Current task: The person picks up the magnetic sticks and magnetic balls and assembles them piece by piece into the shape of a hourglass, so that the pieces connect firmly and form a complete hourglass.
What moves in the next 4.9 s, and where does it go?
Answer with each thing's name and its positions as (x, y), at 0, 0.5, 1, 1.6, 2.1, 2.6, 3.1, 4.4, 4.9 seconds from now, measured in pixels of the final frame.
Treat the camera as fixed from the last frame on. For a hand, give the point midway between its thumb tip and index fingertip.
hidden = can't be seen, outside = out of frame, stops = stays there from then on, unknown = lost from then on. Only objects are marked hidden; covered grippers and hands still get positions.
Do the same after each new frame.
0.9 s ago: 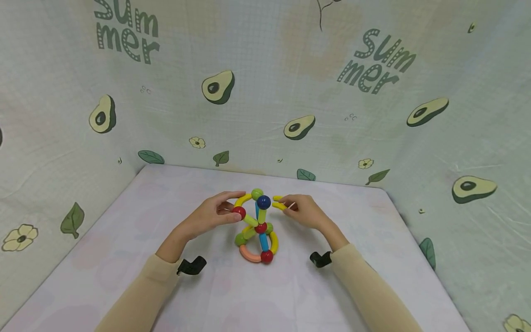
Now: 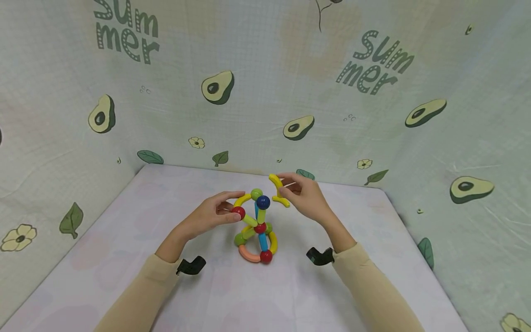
yellow curved magnetic stick: (276, 181) (272, 180) (270, 181) (269, 181) (270, 182) (273, 186) (275, 190) (269, 193) (269, 192)
right hand: (279, 185) (273, 182) (270, 182) (269, 182) (272, 184) (275, 187) (278, 191) (273, 193) (271, 192)

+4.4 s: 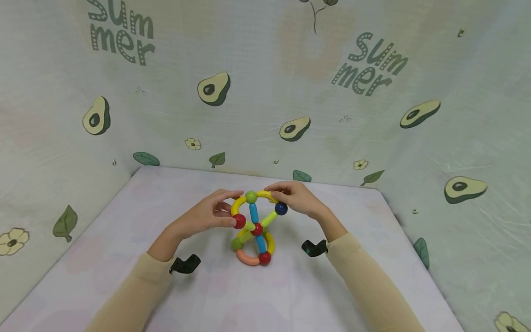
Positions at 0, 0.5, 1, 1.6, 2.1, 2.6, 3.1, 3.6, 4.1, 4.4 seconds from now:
yellow curved magnetic stick: (265, 195) (265, 193) (264, 193) (262, 193) (260, 193) (256, 191) (253, 188) stops
right hand: (269, 194) (267, 193) (267, 193) (268, 198) (268, 197) (278, 194) (280, 200) (279, 203) (283, 209) (287, 208)

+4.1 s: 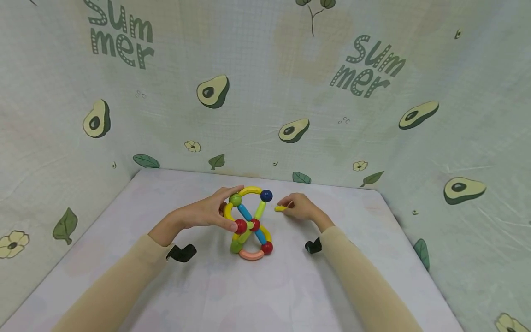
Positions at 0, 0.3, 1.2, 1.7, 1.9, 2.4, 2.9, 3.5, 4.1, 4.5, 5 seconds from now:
yellow curved magnetic stick: (251, 190) (251, 190) (252, 188) (252, 188) (252, 188) (255, 188) (259, 186) (261, 187) stops
left hand: (241, 207) (242, 207) (244, 206) (245, 206) (245, 206) (248, 205) (253, 203) (257, 203) stops
right hand: (282, 210) (286, 209) (282, 201) (278, 196) (277, 196) (279, 195) (281, 195) (283, 197) (282, 199) (282, 199) (282, 195)

